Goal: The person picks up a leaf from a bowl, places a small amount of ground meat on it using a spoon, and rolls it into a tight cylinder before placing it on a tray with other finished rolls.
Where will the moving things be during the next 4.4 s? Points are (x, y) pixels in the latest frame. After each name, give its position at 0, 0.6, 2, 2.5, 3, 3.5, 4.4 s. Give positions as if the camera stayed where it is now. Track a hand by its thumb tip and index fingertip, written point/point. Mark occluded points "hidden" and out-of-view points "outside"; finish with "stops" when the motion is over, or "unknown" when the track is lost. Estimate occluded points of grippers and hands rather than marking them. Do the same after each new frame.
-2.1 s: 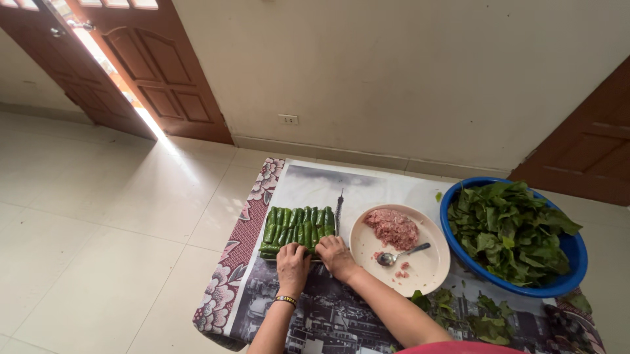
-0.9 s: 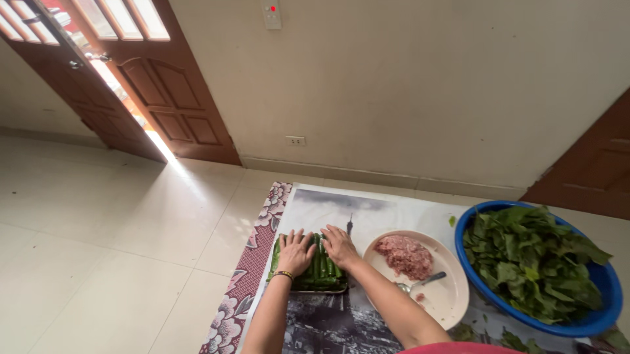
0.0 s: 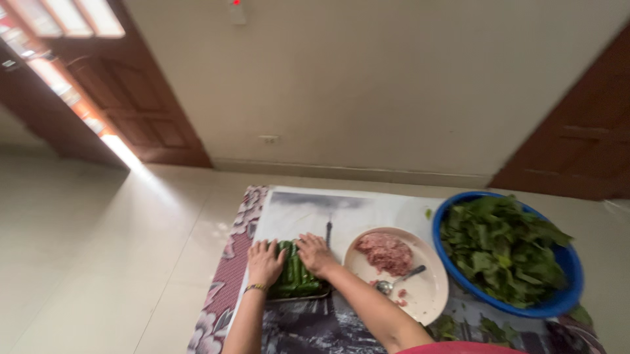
small light green leaf: hidden hidden hidden hidden (509, 267) (476, 312) (442, 329)
left hand: (285, 251)/(275, 239) (337, 274)/(331, 256) (392, 312)/(392, 310) (392, 311)/(393, 310) (393, 311)/(395, 310) (447, 302)/(454, 300) (432, 334)/(430, 331)
right hand: (298, 250)/(296, 237) (466, 288)/(458, 280) (497, 267)/(500, 256) (548, 262)/(542, 259) (496, 265)/(500, 263) (490, 292)/(477, 288) (444, 334)/(449, 332)

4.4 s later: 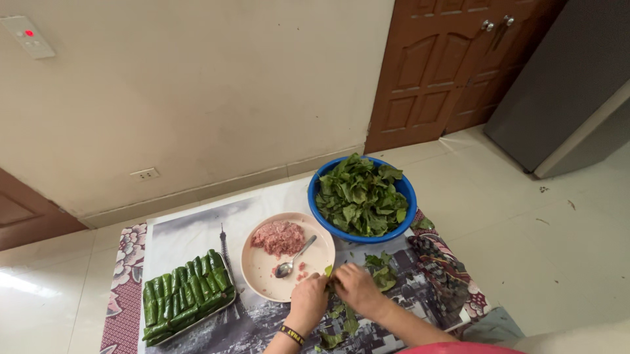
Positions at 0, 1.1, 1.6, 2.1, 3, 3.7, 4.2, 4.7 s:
small light green leaf: (330, 279) (323, 326) stops
dark green wrapping leaf: hidden (375, 199) (368, 198) (318, 248) (289, 284) (314, 305) (308, 291) (299, 283)
left hand: (327, 288)/(325, 286) (319, 315)/(316, 292) (305, 304)/(303, 291) (317, 266)/(319, 253) (277, 291)/(278, 288) (300, 290)/(310, 294) (300, 295)/(302, 285) (294, 283)/(298, 280)
right hand: (333, 283)/(336, 279) (370, 203)/(372, 197) (376, 189)/(370, 189) (334, 267)/(323, 256) (347, 293)/(352, 288) (309, 307)/(299, 288) (300, 278)/(300, 240) (313, 290)/(305, 267)

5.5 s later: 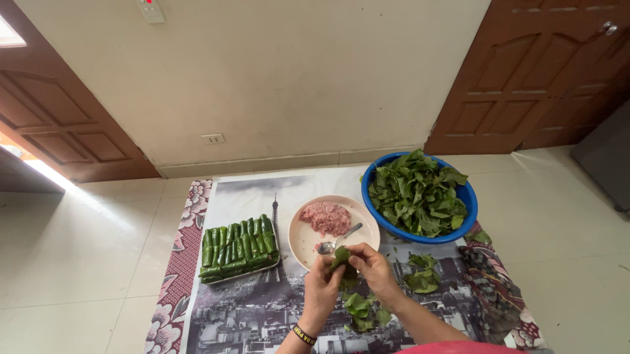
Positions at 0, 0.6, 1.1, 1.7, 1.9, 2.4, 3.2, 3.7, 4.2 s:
metal spoon: (339, 239) (339, 239) (333, 245) (342, 222) (344, 237) (346, 239) (357, 244) stops
dark green wrapping leaf: (343, 262) (332, 288) (301, 288) (313, 269) (316, 271) (312, 269) (304, 269) (306, 263) (327, 271)
small portion of ground meat: hidden hidden hidden hidden (341, 236) (332, 252) (327, 254) (329, 252) (320, 253)
left hand: (341, 268)/(338, 265) (327, 287)/(329, 284) (294, 283)/(295, 282) (308, 267)/(308, 266) (311, 267)/(311, 266) (307, 266)/(307, 265) (298, 265)/(298, 265) (301, 260)/(301, 258) (323, 261)/(327, 257)
right hand: (353, 257)/(345, 253) (338, 291)/(337, 271) (357, 238)/(351, 235) (369, 239)/(357, 228) (368, 251)/(359, 241) (368, 249)/(361, 244) (330, 255)/(334, 253) (324, 254)/(326, 251) (321, 255)/(318, 243)

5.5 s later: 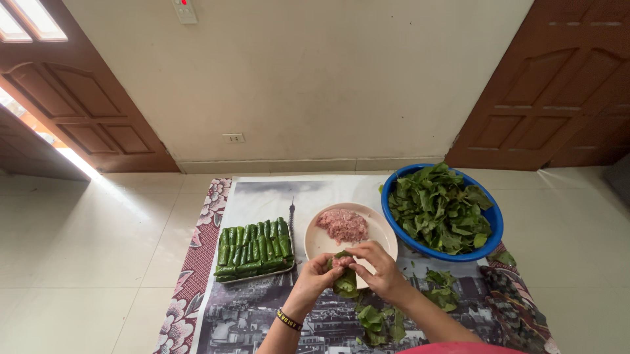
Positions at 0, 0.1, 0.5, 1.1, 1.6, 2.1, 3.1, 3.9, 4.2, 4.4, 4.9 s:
dark green wrapping leaf: (345, 276) (345, 276) (340, 272) (342, 271) (346, 270) (340, 268) (345, 262) (338, 270) (338, 270) (340, 270) (344, 275)
right hand: (351, 267)/(347, 253) (352, 267)/(350, 254) (369, 246)/(366, 244) (354, 257)/(352, 253) (355, 251)/(350, 244) (357, 277)/(343, 262) (353, 266)/(349, 265) (350, 273)/(350, 272) (354, 270)/(348, 270) stops

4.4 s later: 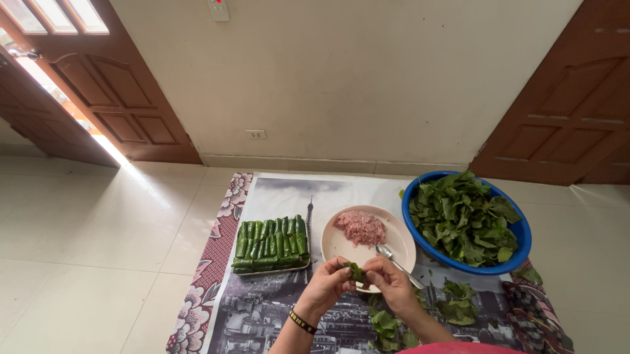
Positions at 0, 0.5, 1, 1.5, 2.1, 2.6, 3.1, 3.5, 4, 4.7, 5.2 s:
dark green wrapping leaf: (357, 272) (362, 277) (344, 258) (297, 250) (297, 239) (300, 244) stops
broad glossy green leaf: hidden hidden hidden hidden hidden hidden hidden (465, 239) (472, 240) (473, 246) (410, 262)
large pale green leaf: hidden hidden hidden hidden hidden hidden hidden hidden (455, 263) (477, 301) (488, 313)
left hand: (348, 268)/(351, 267) (359, 278)/(353, 273) (337, 260)/(344, 262) (301, 255)/(302, 253) (298, 243)/(292, 240) (299, 250)/(298, 242) (301, 251)/(297, 245) (307, 243)/(298, 242) (366, 251)/(366, 250) (454, 320)/(456, 303) (411, 260)/(417, 253)
right hand: (369, 275)/(363, 271) (371, 274)/(366, 271) (349, 279)/(347, 269) (347, 291)/(343, 280) (351, 290)/(347, 281) (355, 292)/(351, 284) (364, 287)/(360, 279) (453, 243)/(466, 237) (491, 242)/(492, 246) (500, 254)/(494, 250) (431, 295)/(438, 275)

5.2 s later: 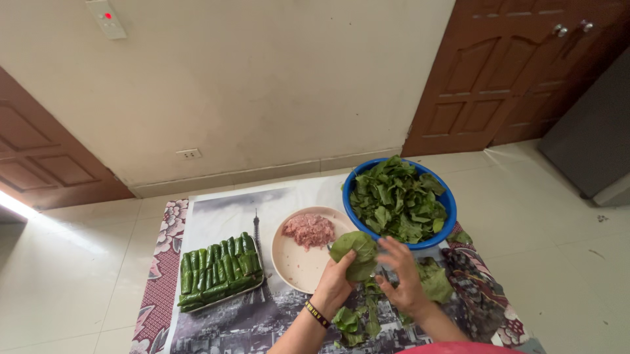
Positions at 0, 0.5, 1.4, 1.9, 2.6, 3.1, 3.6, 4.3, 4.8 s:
metal spoon: hidden hidden hidden hidden (337, 256) (323, 235) (321, 239) hidden hidden
broad glossy green leaf: (354, 254) (349, 259) (331, 256) (334, 259) (293, 279) stops
left hand: (354, 252)/(359, 244) (335, 255)/(346, 246) (331, 254)/(335, 242) (332, 256)/(334, 247) (291, 275)/(291, 273) stops
right hand: (374, 281)/(377, 260) (352, 262)/(354, 244) (341, 276)/(342, 243) (338, 256)/(337, 257) (341, 254)/(343, 253) (322, 245)/(318, 234) (326, 252)/(324, 244) (325, 248)/(316, 246) (315, 259)/(312, 256)

